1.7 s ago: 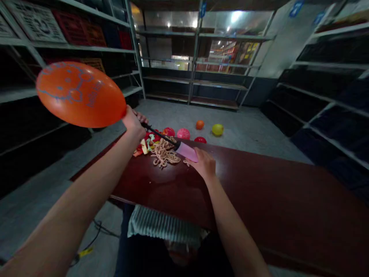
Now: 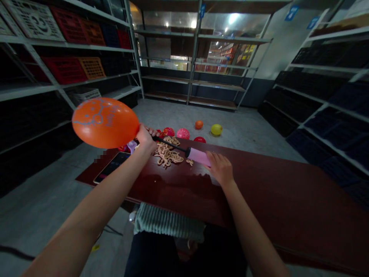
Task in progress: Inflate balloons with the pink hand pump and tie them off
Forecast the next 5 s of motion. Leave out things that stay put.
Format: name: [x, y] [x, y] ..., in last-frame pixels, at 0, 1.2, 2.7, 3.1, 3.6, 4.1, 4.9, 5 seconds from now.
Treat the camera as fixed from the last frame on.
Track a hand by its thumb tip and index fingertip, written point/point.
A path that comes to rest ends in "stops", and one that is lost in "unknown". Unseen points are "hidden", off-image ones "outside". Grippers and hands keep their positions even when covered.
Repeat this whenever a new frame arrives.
orange Hello Kitty balloon: hidden [155, 108] [168, 108] [142, 109] [116, 103] [161, 99] [132, 112] [119, 114]
pink hand pump: [195, 155] [208, 151] [214, 153] [206, 155] [205, 154] [214, 152] [203, 156] [202, 158]
right hand: [205, 161]/[206, 152] [211, 159]/[215, 152] [214, 161]/[219, 153] [209, 161]/[213, 154] [209, 161]/[212, 154] [215, 161]/[220, 154] [205, 164]/[210, 155] [205, 164]/[209, 157]

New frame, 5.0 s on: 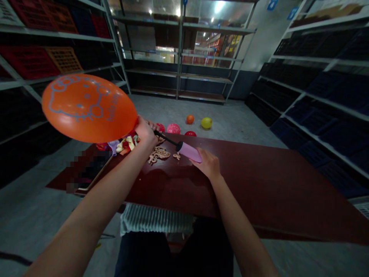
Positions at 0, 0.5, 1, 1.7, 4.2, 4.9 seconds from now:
orange Hello Kitty balloon: [89, 109] [68, 78] [147, 76] [114, 104] [75, 109] [157, 82]
pink hand pump: [188, 151] [190, 148] [199, 142] [187, 149] [183, 152] [200, 143]
left hand: [140, 114]/[146, 124] [127, 97]/[136, 109] [176, 100]/[182, 113] [152, 118]/[156, 126] [128, 113]/[132, 124] [189, 102]/[191, 119]
right hand: [192, 157]/[196, 149] [192, 155]/[196, 147] [197, 151]/[203, 144] [189, 157]/[193, 149] [188, 159]/[190, 151] [197, 151]/[202, 145]

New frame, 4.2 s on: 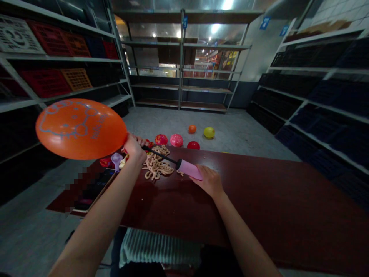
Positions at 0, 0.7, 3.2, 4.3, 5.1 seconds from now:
orange Hello Kitty balloon: [82, 129] [160, 102] [79, 140] hidden [61, 119]
pink hand pump: [187, 168] [204, 158] [186, 169] [193, 162] [187, 169]
left hand: [132, 129]/[135, 140] [191, 118]/[194, 134] [130, 139]/[139, 150] unknown
right hand: [192, 175]/[194, 166] [201, 166]/[207, 160] [193, 174]/[196, 167] [197, 171]/[202, 164] [192, 175]/[197, 168]

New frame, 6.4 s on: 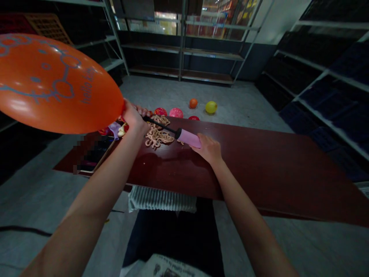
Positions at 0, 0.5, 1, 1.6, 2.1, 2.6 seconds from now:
orange Hello Kitty balloon: [56, 84] [44, 66] [124, 51] [86, 91] [34, 77] [126, 88]
pink hand pump: [187, 137] [191, 135] [199, 132] [189, 135] [188, 136] [195, 134]
left hand: [122, 96]/[133, 110] [115, 82]/[130, 99] [182, 89]/[184, 106] [142, 95]/[152, 111] [110, 82]/[126, 102] [169, 96]/[175, 112]
right hand: [192, 144]/[196, 136] [194, 144]/[200, 136] [197, 140]/[205, 135] [193, 143]/[198, 136] [193, 143]/[196, 137] [195, 142]/[201, 135]

